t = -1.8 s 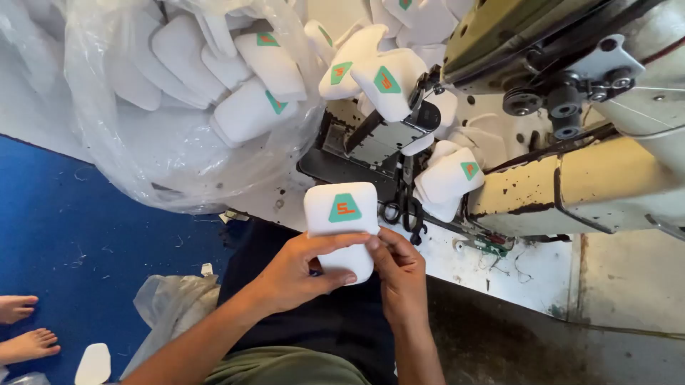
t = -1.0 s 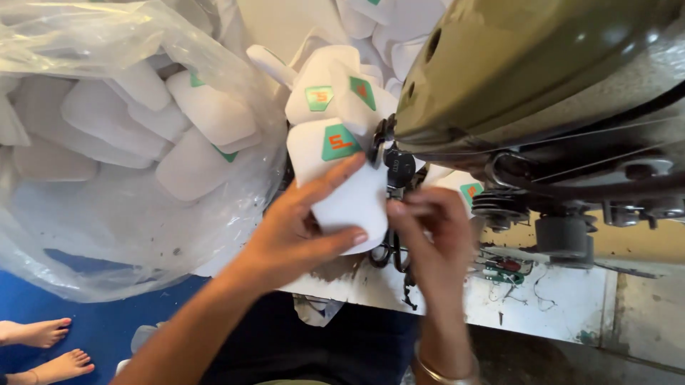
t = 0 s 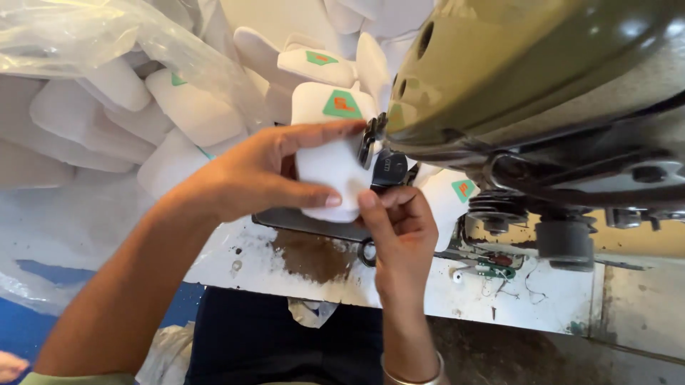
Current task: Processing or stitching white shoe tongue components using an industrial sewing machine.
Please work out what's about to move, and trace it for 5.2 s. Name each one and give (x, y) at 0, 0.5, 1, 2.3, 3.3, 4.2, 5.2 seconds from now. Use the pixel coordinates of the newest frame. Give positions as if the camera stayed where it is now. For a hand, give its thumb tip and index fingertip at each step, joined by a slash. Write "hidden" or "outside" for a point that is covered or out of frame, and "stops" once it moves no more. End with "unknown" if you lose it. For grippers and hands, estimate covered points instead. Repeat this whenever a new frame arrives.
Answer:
white shoe tongue with green logo: (334, 150) (307, 131) (297, 171) (333, 137) (333, 137) (333, 137) hidden
white shoe tongue with green logo: (171, 165) (171, 165) (171, 165) (167, 165) (321, 296) (329, 186) (329, 136)
left hand: (336, 204)/(363, 127) (346, 178)/(329, 107) (308, 206)/(298, 178) (166, 194)/(90, 157) (335, 347)/(347, 312) (353, 249)/(355, 162) (357, 203)/(360, 117)
right hand: (370, 198)/(378, 204) (375, 183)/(393, 200) (378, 187)/(398, 203) (497, 286)/(501, 277) (363, 313)/(357, 293) (626, 274)/(647, 287) (385, 200)/(402, 222)

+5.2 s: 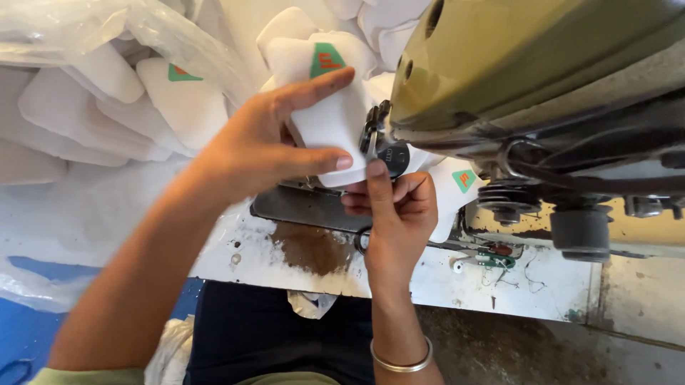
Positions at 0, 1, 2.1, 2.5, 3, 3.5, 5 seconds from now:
white shoe tongue with green logo: (321, 107) (326, 144) (332, 171) (326, 140) (339, 115) stops
white shoe tongue with green logo: (184, 102) (184, 102) (184, 102) (184, 102) (184, 102) (184, 102) (319, 196)
left hand: (348, 171)/(351, 83) (299, 153)/(279, 87) (339, 213)/(326, 188) (339, 174)/(328, 147) (294, 179)/(280, 142) (188, 193)/(155, 169) (359, 257)/(340, 185)
right hand: (378, 170)/(395, 194) (406, 115)/(414, 96) (379, 184)/(403, 200) (643, 257)/(676, 272) (518, 205)/(541, 200) (382, 69)/(386, 38) (365, 199)/(383, 196)

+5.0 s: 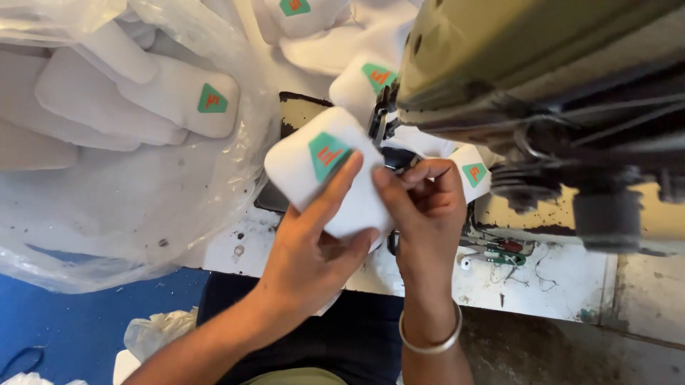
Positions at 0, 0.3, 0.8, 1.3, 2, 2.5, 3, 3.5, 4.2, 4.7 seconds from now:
white shoe tongue with green logo: (332, 176) (326, 157) (330, 146) (351, 99) (325, 158) (336, 127) (340, 112) stops
white shoe tongue with green logo: (180, 96) (180, 96) (180, 96) (180, 96) (180, 96) (180, 96) (179, 99) (261, 269) (348, 240) (351, 143)
left hand: (373, 239)/(355, 161) (357, 222)/(354, 131) (343, 213)/(360, 125) (347, 149)/(387, 76) (346, 215)/(339, 181) (362, 158)/(364, 124) (223, 104)/(219, 55) (272, 233)/(254, 195) (361, 297)/(379, 239) (383, 213)/(370, 119)
right hand: (380, 179)/(398, 177) (560, 219)/(582, 234) (670, 253)/(682, 264) (387, 148)/(411, 178) (382, 170)/(409, 187) outside (618, 261)/(635, 266) (327, 262)/(319, 234) (391, 246)/(381, 230) (466, 184)/(505, 181)

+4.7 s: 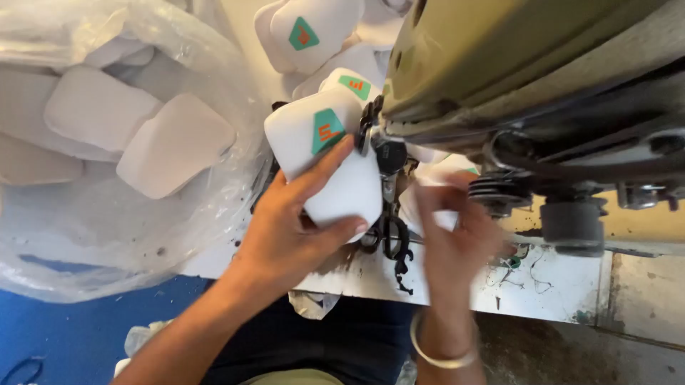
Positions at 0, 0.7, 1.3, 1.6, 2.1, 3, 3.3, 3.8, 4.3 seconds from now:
white shoe tongue with green logo: (324, 163) (341, 126) (292, 133) (304, 134) (312, 175) (343, 114) stops
white shoe tongue with green logo: (174, 145) (174, 145) (174, 145) (174, 145) (174, 145) (181, 145) (288, 250) (321, 265) (336, 180)
left hand: (361, 227)/(345, 138) (342, 190)/(368, 94) (342, 191)/(323, 126) (296, 151)/(279, 113) (336, 218)/(326, 176) (178, 182)/(111, 138) (261, 296)/(268, 278) (320, 310)/(344, 283) (368, 230)/(352, 151)
right hand: (444, 197)/(480, 194) (390, 192)/(400, 203) (372, 174)/(394, 193) (374, 171)/(398, 197) (366, 186)/(388, 198) (542, 267)/(561, 252) (306, 262)/(294, 250) (365, 279)/(344, 267) (387, 174)/(416, 183)

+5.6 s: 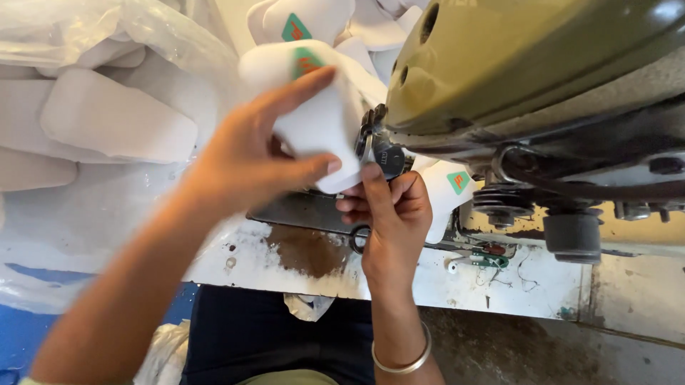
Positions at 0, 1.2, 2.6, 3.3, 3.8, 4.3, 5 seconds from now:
white shoe tongue with green logo: (310, 112) (319, 131) (331, 108) (331, 108) (331, 108) (331, 108) hidden
white shoe tongue with green logo: (118, 118) (118, 118) (309, 271) (329, 192) (320, 165) (328, 143) (297, 137)
left hand: (338, 186)/(345, 94) (331, 166)/(322, 125) (315, 324)/(328, 299) (372, 253)/(350, 175) (330, 223)/(346, 141) (333, 195)/(361, 113) (288, 170)/(263, 129)
right hand: (373, 177)/(390, 199) (625, 247)/(659, 274) (348, 289)/(348, 266) (376, 199)/(395, 193) (622, 258)/(648, 273) (373, 183)/(390, 196) (369, 180)/(394, 198)

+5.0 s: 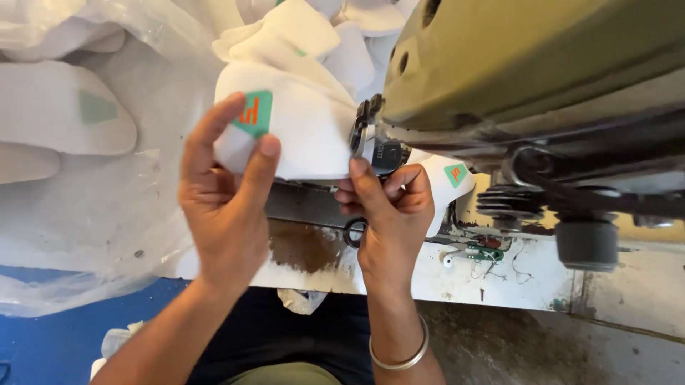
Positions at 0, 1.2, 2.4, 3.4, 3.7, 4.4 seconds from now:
white shoe tongue with green logo: (287, 123) (342, 101) stops
white shoe tongue with faint green patch: (64, 107) (57, 136) (445, 195) stops
white shoe tongue with green logo: hidden hidden (237, 299) (335, 179) (319, 162) (336, 130)
left hand: (276, 157)/(249, 112) (119, 134)/(51, 78) (182, 289)/(181, 283) (367, 240)/(354, 163) (331, 225)/(346, 144) (333, 182)/(369, 107)
right hand: (362, 169)/(388, 187) (611, 261)/(645, 274) (334, 265)/(304, 259) (398, 189)/(419, 181) (638, 259)/outside (379, 175)/(398, 196)

